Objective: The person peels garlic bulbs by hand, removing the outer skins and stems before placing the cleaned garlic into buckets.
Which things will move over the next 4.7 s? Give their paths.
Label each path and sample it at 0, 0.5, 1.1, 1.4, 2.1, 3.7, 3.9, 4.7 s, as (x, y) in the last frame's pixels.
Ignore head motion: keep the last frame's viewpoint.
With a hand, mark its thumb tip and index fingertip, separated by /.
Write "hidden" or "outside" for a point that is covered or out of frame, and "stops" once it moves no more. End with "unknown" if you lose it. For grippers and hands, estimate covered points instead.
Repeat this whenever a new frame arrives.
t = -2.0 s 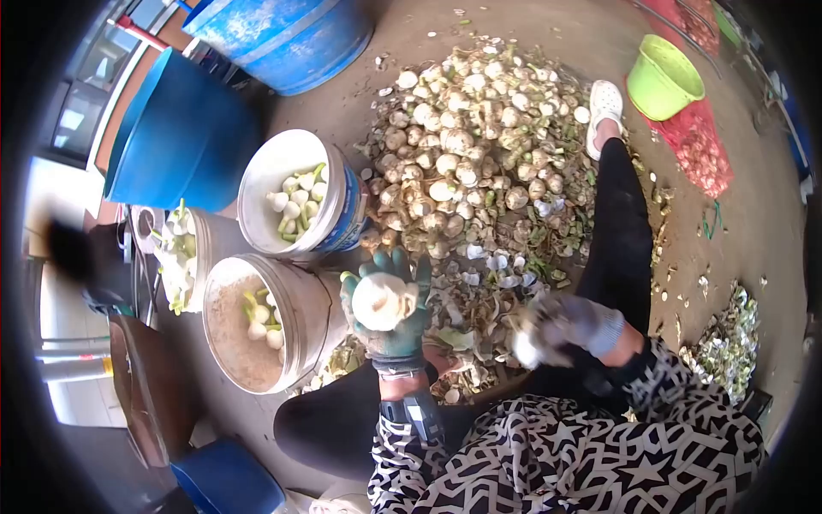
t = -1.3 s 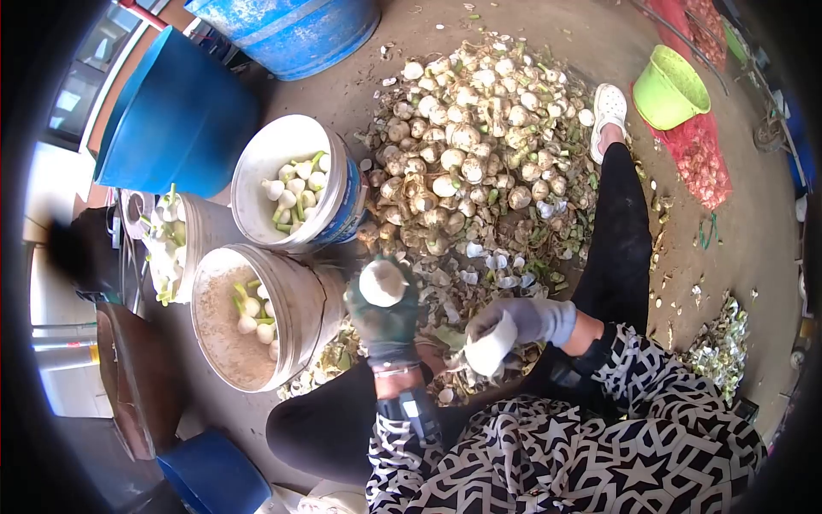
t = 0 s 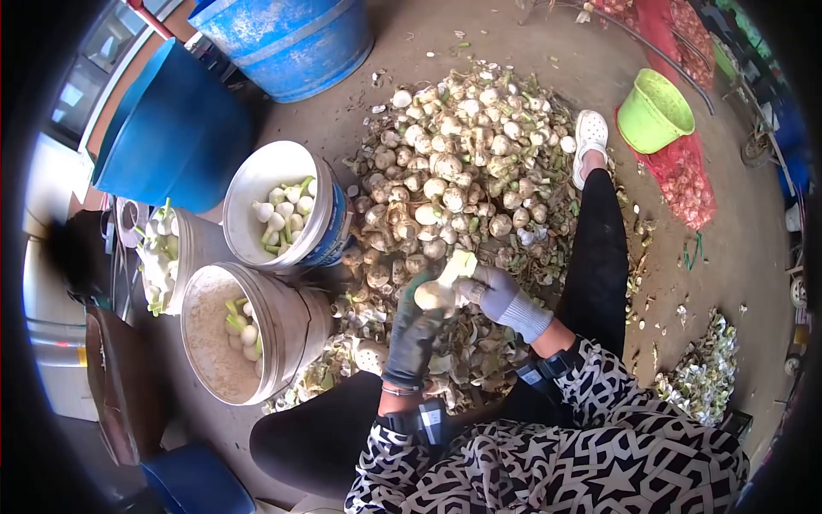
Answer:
white garlic bulb: (433, 296) (425, 323) (382, 315) (386, 310) (357, 322) hidden hidden hidden
white garlic bulb: hidden hidden hidden hidden hidden (408, 322) (410, 314) (392, 319)
left hand: (442, 313)/(426, 279) (414, 325)/(411, 305) (369, 300)/(382, 292) (375, 303)/(371, 293) (334, 307)/(349, 295) (400, 309)/(395, 292) (402, 320)/(390, 296) (393, 307)/(398, 290)
right hand: (458, 285)/(452, 284) (444, 314)/(433, 317) (516, 403)/(508, 404) (463, 348)/(444, 296) (417, 345)/(402, 340) (433, 315)/(426, 320) (425, 308)/(416, 316) (410, 327)/(429, 310)

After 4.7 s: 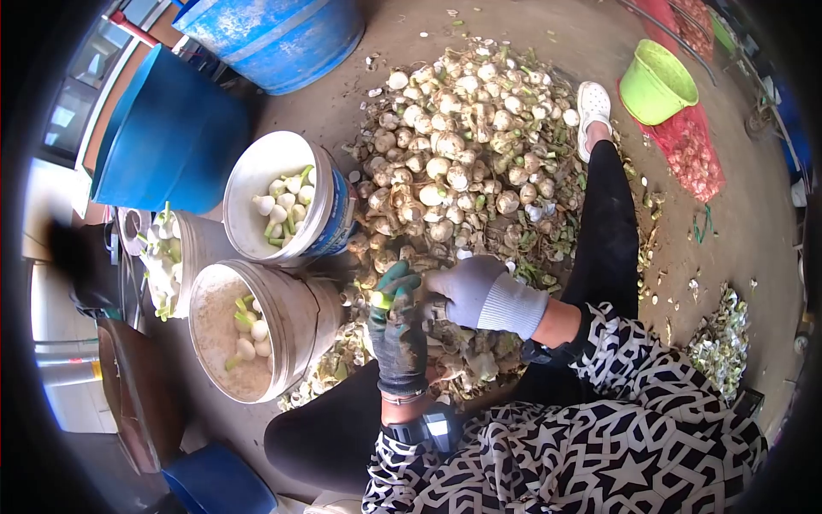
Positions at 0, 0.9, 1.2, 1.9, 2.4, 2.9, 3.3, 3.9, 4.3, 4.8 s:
white garlic bulb: (401, 306) (335, 284) (362, 281) hidden hidden hidden hidden hidden hidden hidden
white garlic bulb: hidden hidden hidden (455, 175) (439, 276) (436, 285) (426, 297) (407, 308) (335, 313) hidden
left hand: (401, 293)/(406, 275) (301, 297)/(329, 272) (332, 287)/(360, 274) (379, 269)/(396, 259) (460, 289)/(423, 255) (454, 303)/(422, 264) (398, 284)/(407, 272) (366, 297)/(388, 282) (310, 332)/(318, 287) (376, 267)/(385, 254)
right hand: (419, 313)/(439, 295) (385, 325)/(402, 293) (370, 303)/(385, 282) (456, 187)/(460, 167) (466, 252)/(458, 251) (461, 269)/(457, 274) (451, 286)/(446, 299) (588, 327)/(556, 345) (492, 332)/(493, 323) (440, 183)/(438, 170)

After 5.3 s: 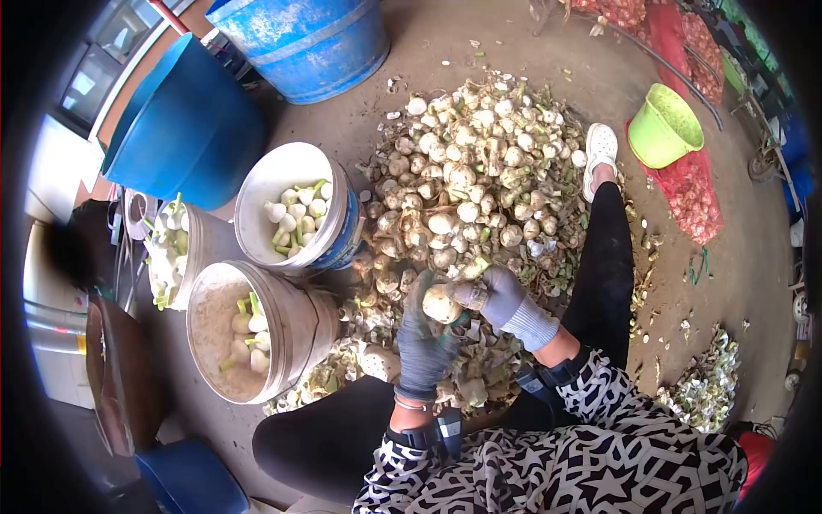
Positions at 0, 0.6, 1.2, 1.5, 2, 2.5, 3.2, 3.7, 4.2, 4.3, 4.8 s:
white garlic bulb: (442, 303) (446, 343) (405, 337) (402, 343) (428, 355) (370, 340) hidden hidden hidden hidden hidden
white garlic bulb: (441, 222) (441, 222) (441, 222) (441, 222) (441, 222) (441, 222) (431, 252) (453, 313) (446, 334) (446, 331) (438, 342)
left hand: (471, 320)/(426, 275) (420, 310)/(443, 307) (372, 316)/(399, 305) (370, 322)/(404, 294) (425, 335)/(443, 317) (346, 319)/(373, 292) (414, 288)/(400, 274) (476, 326)/(426, 275) (421, 304)/(425, 299) (414, 303)/(419, 300) (413, 320)/(438, 318)
right hand: (457, 285)/(451, 289) (472, 354)/(480, 366) (552, 335)/(533, 356) (508, 383)/(510, 352) (448, 348)/(453, 362) (517, 416)/(512, 420) (435, 260)/(438, 237) (458, 294)/(457, 290) (470, 329)/(447, 330) (478, 314)/(452, 323) (526, 300)/(509, 317)

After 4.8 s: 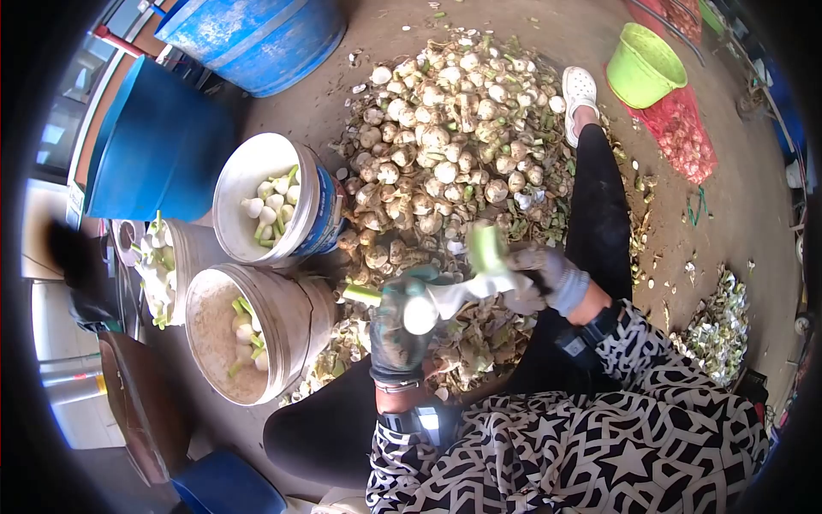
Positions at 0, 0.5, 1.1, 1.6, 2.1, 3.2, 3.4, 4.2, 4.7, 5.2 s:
white garlic bulb: (419, 315) (372, 344) (424, 355) (241, 329) hidden hidden hidden hidden hidden hidden
white garlic bulb: hidden hidden hidden hidden (401, 210) (429, 300) (425, 289) (430, 302) (383, 297) hidden
left hand: (388, 295)/(416, 288) (346, 296)/(374, 258) (367, 319)/(423, 275) (243, 353)/(254, 298) (342, 268)/(353, 253) (429, 293)/(420, 270) (412, 299)/(401, 276) (408, 294)/(421, 274) (350, 296)/(372, 268) (274, 313)/(296, 280)
right hand: (511, 257)/(496, 277) (507, 379)/(505, 355) (453, 339)/(453, 351) (501, 320)/(489, 316) (396, 206)/(409, 200) (452, 313)/(445, 316) (462, 277)/(449, 300) (478, 320)/(501, 309) (538, 336)/(491, 345) (457, 266)/(451, 254)

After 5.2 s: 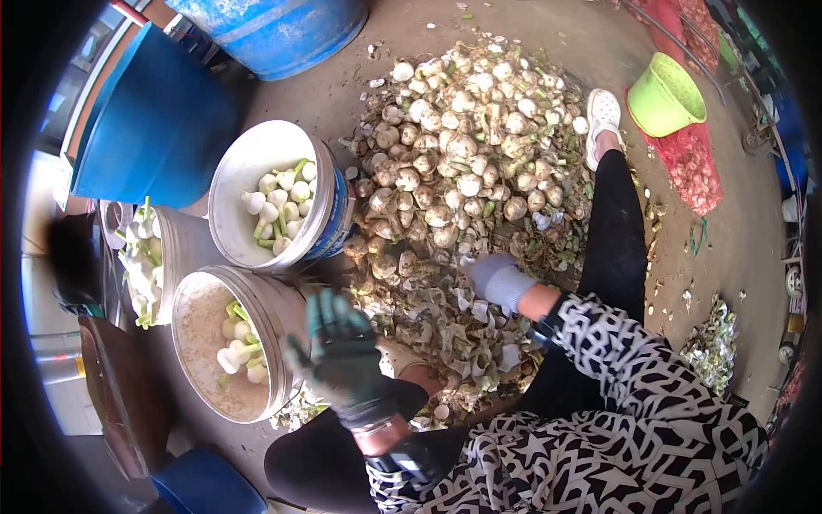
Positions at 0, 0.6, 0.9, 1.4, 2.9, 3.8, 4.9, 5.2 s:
white garlic bulb: hidden (421, 290) (470, 303) (478, 336) hidden hidden hidden hidden
white garlic bulb: hidden hidden hidden hidden hidden (462, 312) (446, 374) (381, 347)
left hand: (287, 341)/(311, 301) (439, 303)/(403, 270) (499, 321)/(447, 280) (471, 322)/(467, 309) (290, 336)/(311, 308) (488, 327)/(423, 278) (392, 349)/(433, 347) (339, 338)/(351, 310)
right hand: (477, 287)/(470, 273) (446, 282)/(422, 267) (483, 283)/(480, 283) (518, 335)/(509, 340) (399, 282)/(384, 269) (471, 292)/(468, 284) (580, 321)/(552, 325) (650, 410)/(630, 412)

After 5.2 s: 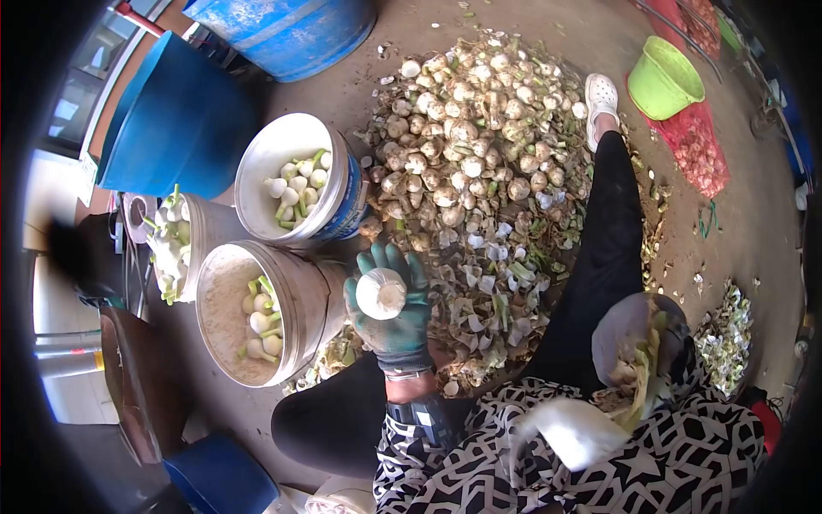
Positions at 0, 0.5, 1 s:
left hand: (345, 284)/(356, 259) (310, 292)/(332, 264) (439, 268)/(412, 243)
right hand: (639, 354)/(616, 351) (424, 249)/(424, 233) (432, 235)/(434, 242)

